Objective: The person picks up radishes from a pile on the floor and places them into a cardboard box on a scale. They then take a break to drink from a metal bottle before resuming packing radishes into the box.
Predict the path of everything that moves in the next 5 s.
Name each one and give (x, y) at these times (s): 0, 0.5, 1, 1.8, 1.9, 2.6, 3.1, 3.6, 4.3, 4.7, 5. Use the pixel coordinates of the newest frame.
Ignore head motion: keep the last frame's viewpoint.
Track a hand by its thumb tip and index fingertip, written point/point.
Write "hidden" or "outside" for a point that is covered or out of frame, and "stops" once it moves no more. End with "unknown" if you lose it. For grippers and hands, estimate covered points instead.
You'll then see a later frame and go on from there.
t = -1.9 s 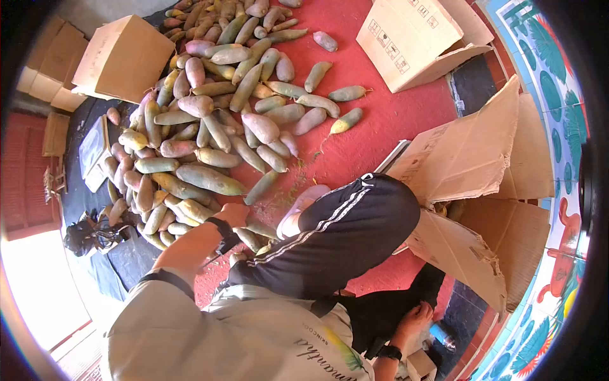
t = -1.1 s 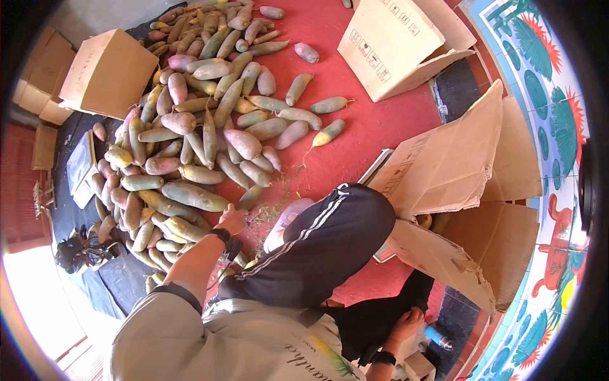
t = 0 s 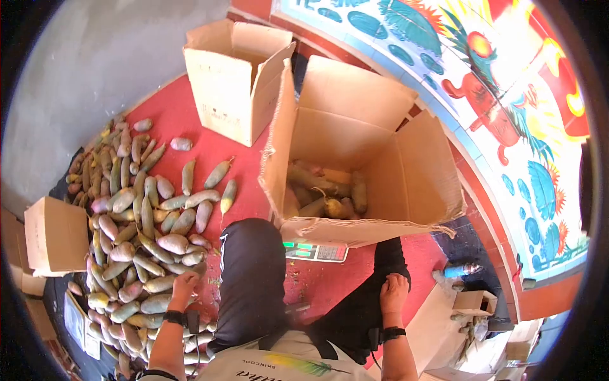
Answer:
green radish with a yellowish tip: (198, 271) (153, 156) hidden hidden hidden hidden hidden hidden hidden hidden hidden
thick green and yellow radish: (190, 329) (190, 329) (190, 329) (190, 329) (190, 329) (190, 329) (186, 329) (190, 327) (183, 302) stops
left hand: (196, 278)/(197, 278) (141, 234)/(139, 226) (249, 217)/(254, 191) (191, 283)/(190, 281) (191, 288)/(188, 287) (185, 326)/(177, 317) (175, 335)/(160, 323) (189, 344)/(170, 331) (187, 313)/(177, 304) (186, 313)/(172, 306) (185, 306)/(171, 304)

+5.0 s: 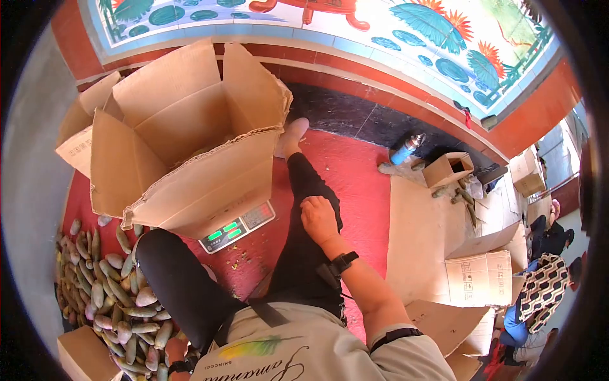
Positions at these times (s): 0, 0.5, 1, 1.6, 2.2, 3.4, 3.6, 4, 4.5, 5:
thick green and yellow radish: (182, 336) (182, 336) (179, 334) (56, 264) (139, 152) hidden hidden hidden hidden hidden
left hand: (188, 340)/(179, 345) (181, 335)/(177, 343) (179, 331)/(176, 337) unknown
right hand: (305, 211)/(303, 206) (305, 210)/(302, 207) (304, 211)/(303, 207) (304, 210)/(302, 206) (307, 210)/(306, 206) (303, 206)/(303, 203) (303, 207)/(302, 204) (299, 209)/(298, 207) (332, 186)/(331, 183) (337, 177)/(336, 178)

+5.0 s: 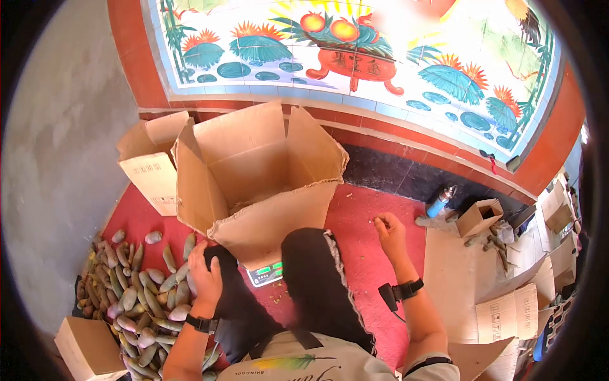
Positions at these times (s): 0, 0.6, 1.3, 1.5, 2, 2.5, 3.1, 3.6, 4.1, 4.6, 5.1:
large cardboard box with torn flaps: (255, 186) (255, 182) (254, 187) (265, 183) (357, 192) (433, 275) (457, 253) (457, 253) (447, 226) (433, 208) (396, 201)
left hand: (214, 260)/(204, 244) (156, 185)/(172, 193) (185, 188)/(192, 194) (198, 187)/(206, 190) (288, 167)/(279, 176) (427, 221)/(422, 221) (307, 209)/(311, 205) (240, 232)/(239, 221) (247, 231)/(246, 224) (262, 220)/(257, 215) (253, 233)/(250, 221)
right hand: (378, 220)/(377, 221) (331, 135)/(329, 145) (312, 155)/(316, 160) (330, 170)/(335, 174) (415, 249)/(412, 258) (421, 333)/(416, 342) (427, 284)/(417, 291) (388, 245)/(389, 248) (394, 248)/(393, 251) (402, 271)/(403, 265) (423, 284)/(424, 281)

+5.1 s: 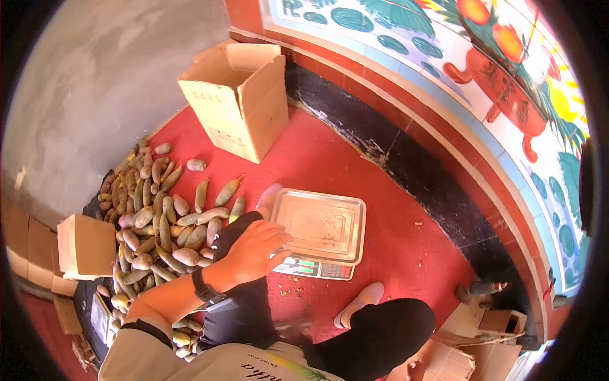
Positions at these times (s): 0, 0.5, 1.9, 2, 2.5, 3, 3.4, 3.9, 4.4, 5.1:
cardboard box with printed symbols: (238, 100) (238, 100) (224, 113) (215, 121) (221, 129) (196, 139) (195, 165) (227, 143) (273, 145) (307, 159)
left hand: (287, 253)/(290, 238) (254, 216)/(258, 202) (208, 135)/(206, 137) (207, 146)/(206, 147) (199, 160)/(199, 160) (163, 131)/(158, 133) (119, 109)/(116, 120) (146, 81)/(142, 93) (203, 94)/(189, 105) (298, 207)/(292, 200)
right hand: (416, 359)/(420, 356) (436, 316)/(437, 313) (412, 286)/(412, 280) (413, 288)/(413, 282) (415, 299)/(415, 297) (416, 298)/(418, 295) (413, 295)/(416, 294) (414, 298)/(416, 298) (418, 303)/(421, 302) (419, 302)/(422, 301)

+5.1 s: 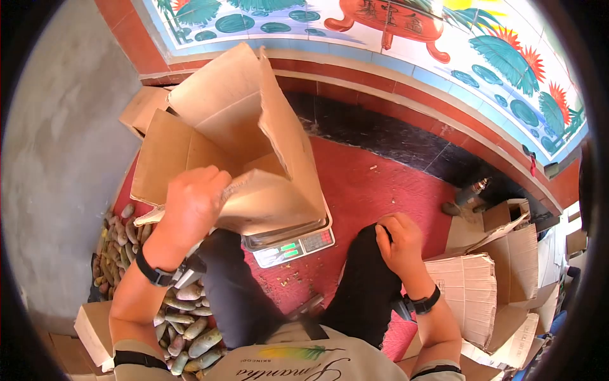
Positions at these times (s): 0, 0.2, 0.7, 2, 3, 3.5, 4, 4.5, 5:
cardboard box with printed symbols: (238, 157) (248, 150) (269, 157) stops
blue metal bottle: (469, 192) (469, 192) (469, 192) (465, 194) (437, 192) (388, 272) (290, 310) (284, 314) (285, 333)
steel bottle cap with strap: (481, 184) (481, 184) (481, 184) (477, 191) (460, 183) (455, 267) (240, 345) (239, 352) outside
left hand: (224, 190)/(215, 186) (253, 213)/(247, 210) (239, 229)/(230, 206) (149, 239)/(140, 234) (178, 239)/(160, 222) (300, 315)/(272, 271) (292, 345)/(273, 299) (286, 345)/(249, 308) (288, 358)/(260, 319)
right hand: (381, 226)/(383, 224) (384, 225)/(388, 223) (449, 196)/(448, 195) (475, 187)/(482, 186) (462, 179)/(465, 176) (468, 266)/(481, 248) (247, 346)/(233, 303) (237, 353)/(230, 306) outside/(239, 336)

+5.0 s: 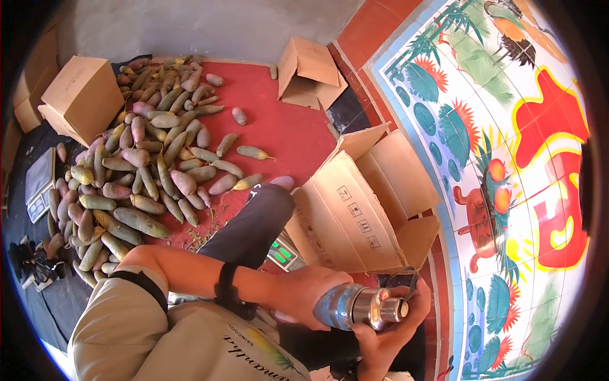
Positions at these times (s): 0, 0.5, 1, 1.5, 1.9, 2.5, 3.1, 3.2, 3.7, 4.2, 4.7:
blue metal bottle: (347, 307) (341, 301) (341, 299) (338, 307) (341, 296) (341, 294) (323, 285) (325, 284) (335, 316) (347, 334) (365, 339)
steel bottle cap with strap: (388, 310) (382, 310) (385, 310) (384, 320) (388, 305) (387, 304) (393, 303) (381, 302) (375, 311) (377, 319) (402, 319)
left hand: (327, 325)/(352, 286) (320, 317)/(346, 281) (317, 314)/(347, 279) (309, 327)/(347, 291) (313, 322)/(351, 280) (323, 316)/(347, 284) (301, 311)/(344, 266) (307, 309)/(349, 263) (334, 304)/(360, 277) (338, 323)/(389, 295) (378, 308)/(386, 306)
right hand: (358, 327)/(423, 282) (350, 326)/(408, 282) (355, 327)/(405, 281) (361, 340)/(392, 294) (357, 327)/(400, 283) (358, 322)/(402, 281) (381, 320)/(410, 285) (368, 320)/(396, 288) (354, 328)/(388, 295) (353, 333)/(392, 304) (394, 327)/(417, 305)

